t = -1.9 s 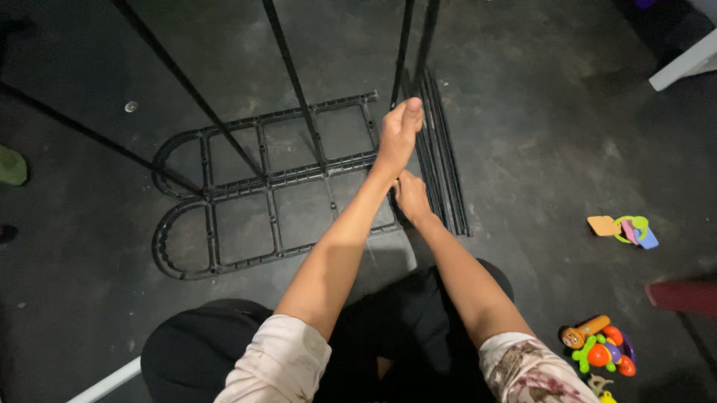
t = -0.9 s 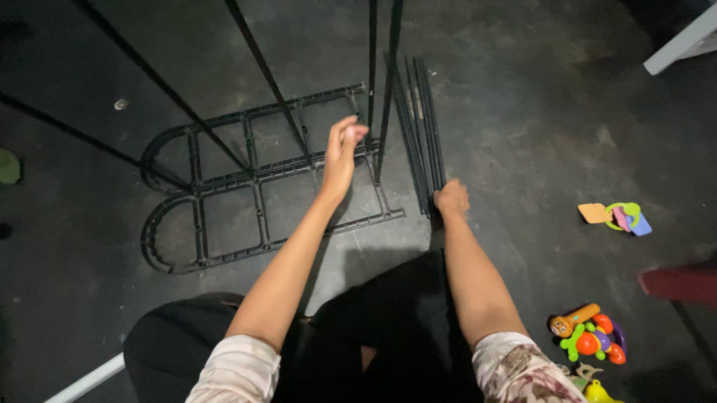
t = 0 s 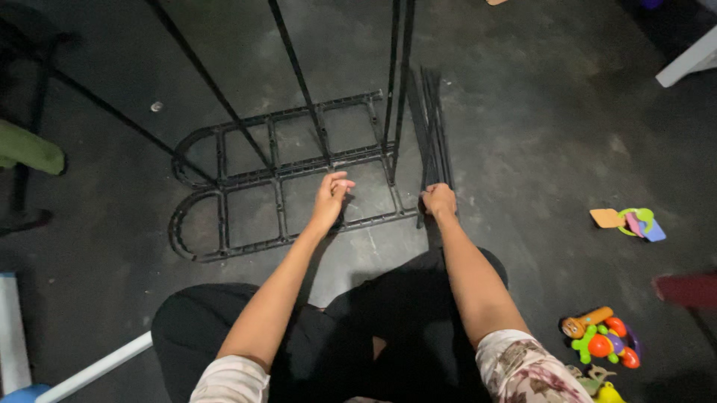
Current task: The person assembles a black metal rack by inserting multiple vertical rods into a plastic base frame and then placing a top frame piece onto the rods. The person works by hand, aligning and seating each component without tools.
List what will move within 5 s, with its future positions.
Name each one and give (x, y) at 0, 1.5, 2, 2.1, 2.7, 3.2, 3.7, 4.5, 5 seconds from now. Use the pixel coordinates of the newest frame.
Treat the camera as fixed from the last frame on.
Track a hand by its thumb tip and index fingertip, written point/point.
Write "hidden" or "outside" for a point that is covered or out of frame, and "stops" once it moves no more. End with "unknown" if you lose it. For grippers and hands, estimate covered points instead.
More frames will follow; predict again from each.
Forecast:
black metal rod: (429, 140) (317, 95) (338, 86) (335, 87) (340, 111) (329, 83) (351, 116) (330, 111) (308, 94)
left hand: (344, 183)/(345, 175) (331, 170)/(327, 164) (341, 160)/(335, 148) (337, 144)/(336, 130) (322, 116)/(336, 128) (311, 84)/(327, 105) (329, 123)/(342, 134) (305, 116)/(322, 130) (289, 95)/(306, 118)
right hand: (423, 193)/(430, 189) (336, 186)/(334, 173) (345, 186)/(339, 178) (340, 188)/(336, 179) (332, 189)/(333, 182) (332, 191)/(340, 186) (332, 187)/(333, 174) (334, 185)/(328, 180) (326, 185)/(329, 180)

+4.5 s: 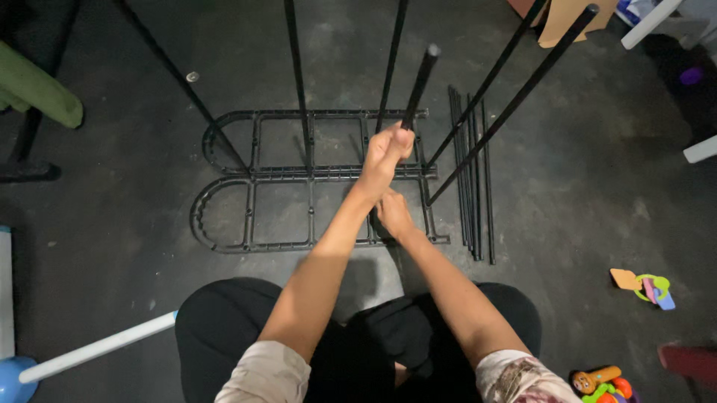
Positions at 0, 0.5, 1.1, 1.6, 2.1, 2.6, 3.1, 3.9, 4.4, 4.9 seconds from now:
black metal rod: (406, 129) (387, 107) (405, 108) (421, 93) (413, 108) (403, 117) stops
black metal rod: hidden hidden hidden hidden hidden hidden (496, 175) (518, 147) (363, 112) (284, 94)
left hand: (399, 133)/(405, 149) (386, 109)/(390, 133) (404, 111)/(403, 137) (419, 98)/(414, 125) (416, 108)/(414, 131) (387, 196)/(370, 183) (431, 233)/(429, 226) (435, 213)/(440, 208) (335, 200)/(342, 182) (289, 189)/(286, 178)
right hand: (376, 199)/(372, 193) (369, 197)/(372, 192) (374, 196)/(376, 192) (375, 195)/(379, 191) (372, 199)/(377, 190) (488, 199)/(482, 198) (491, 236)/(505, 225) (453, 221)/(463, 205) (331, 224)/(325, 214) (289, 197)/(285, 178)

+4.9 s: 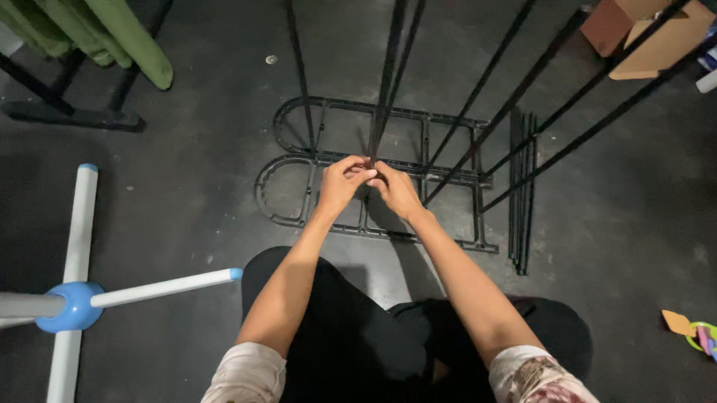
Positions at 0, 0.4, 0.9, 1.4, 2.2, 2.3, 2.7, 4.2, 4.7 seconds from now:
black metal rod: (385, 84) (398, 94) (408, 97) (398, 95) (420, 130) (414, 117) (381, 92) (388, 105) (416, 131)
left hand: (371, 173)/(369, 162) (372, 171)/(374, 159) (385, 147)/(387, 139) (389, 110)/(388, 140) (404, 136)/(395, 161) (399, 127)/(392, 153) (370, 104)/(372, 136) (376, 111)/(375, 144) (401, 131)/(391, 161)
right hand: (370, 181)/(368, 163) (374, 179)/(378, 171) (376, 183)/(376, 168) (377, 182)/(372, 172) (387, 193)/(384, 188) (383, 191)/(380, 185) (371, 187)/(374, 176) (374, 191)/(376, 180) (379, 192)/(382, 182)

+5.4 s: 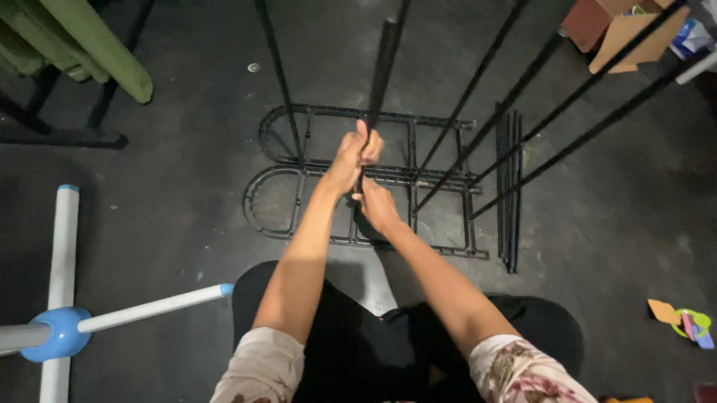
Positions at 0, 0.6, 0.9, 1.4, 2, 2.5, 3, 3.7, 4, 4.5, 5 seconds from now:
black metal rod: (372, 121) (424, 109) stops
black metal rod: hidden hidden hidden (527, 173) (517, 178) (547, 191) (433, 107) (354, 95) (344, 88) (332, 96) (320, 91)
black plastic arched frame: (360, 210) (360, 210) (358, 210) (375, 210) (384, 211) stops
left hand: (359, 125)/(365, 155) (413, 233)/(409, 216) (399, 245)/(416, 240) (416, 247)/(433, 243) (431, 250)/(442, 232) (474, 238)/(471, 217) (423, 190)/(432, 177) (324, 167)/(321, 155) (324, 165)/(320, 154) (322, 165)/(319, 156) (334, 152)/(327, 141)
right hand: (357, 195)/(361, 184) (436, 235)/(436, 226) (493, 231)/(494, 224) (513, 234)/(534, 226) (523, 238)/(527, 232) (509, 224)/(513, 218) (420, 217)/(419, 207) (319, 180)/(319, 168) (321, 183)/(321, 170) (328, 183)/(320, 175) (327, 184)/(320, 178)

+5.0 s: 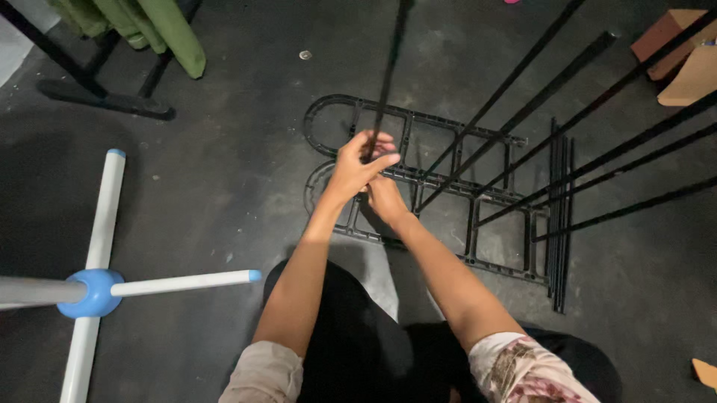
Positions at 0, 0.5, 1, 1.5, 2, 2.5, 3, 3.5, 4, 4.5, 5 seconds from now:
black metal rod: (384, 95) (378, 94) (400, 136) (405, 92) (405, 125) (382, 109) (405, 135) (391, 109) (390, 107) (394, 119) (390, 103)
left hand: (392, 158)/(386, 146) (365, 100)/(370, 129) (385, 143)/(391, 163) (395, 106)/(390, 133) (390, 138)/(386, 160) (373, 114)/(376, 145) (391, 138)/(389, 165) (376, 120)/(378, 151) (377, 119)/(374, 150) (382, 126)/(380, 154) (370, 152)/(364, 143)
right hand: (369, 188)/(363, 180) (365, 185)/(361, 172) (367, 193)/(368, 185) (368, 190)/(366, 182) (365, 191)/(366, 185) (363, 193)/(364, 184) (368, 191)/(367, 187) (362, 190)/(362, 183) (363, 191)/(362, 182) (369, 188)/(364, 181) (400, 215)/(404, 194)

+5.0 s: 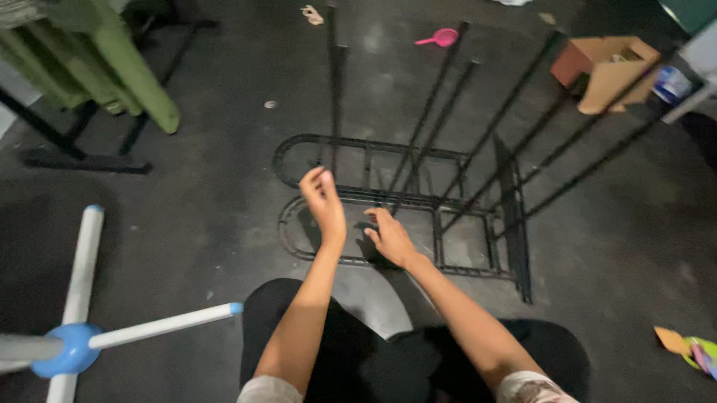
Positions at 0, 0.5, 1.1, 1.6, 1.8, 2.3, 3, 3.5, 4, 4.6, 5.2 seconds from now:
black metal rod: hidden hidden (528, 211) (542, 221) (576, 208) (508, 164) (311, 150) (324, 149) (326, 178) (335, 171) (328, 152)
left hand: (329, 177)/(323, 171) (432, 247)/(432, 234) (453, 265)/(453, 254) (454, 266)/(452, 255) (459, 260)/(455, 250) (447, 221)/(449, 204) (311, 176)/(335, 175) (316, 169)/(335, 184) (322, 200)/(328, 218) (333, 191)/(338, 200) (323, 177)/(330, 199)
right hand: (367, 231)/(368, 212) (495, 248)/(494, 245) (522, 276)/(544, 269) (515, 249)/(517, 244) (521, 247)/(528, 237) (445, 236)/(447, 224) (329, 242)/(326, 235) (329, 243)/(326, 237) (331, 251)/(325, 241) (324, 243)/(324, 235) (330, 237)/(327, 233)

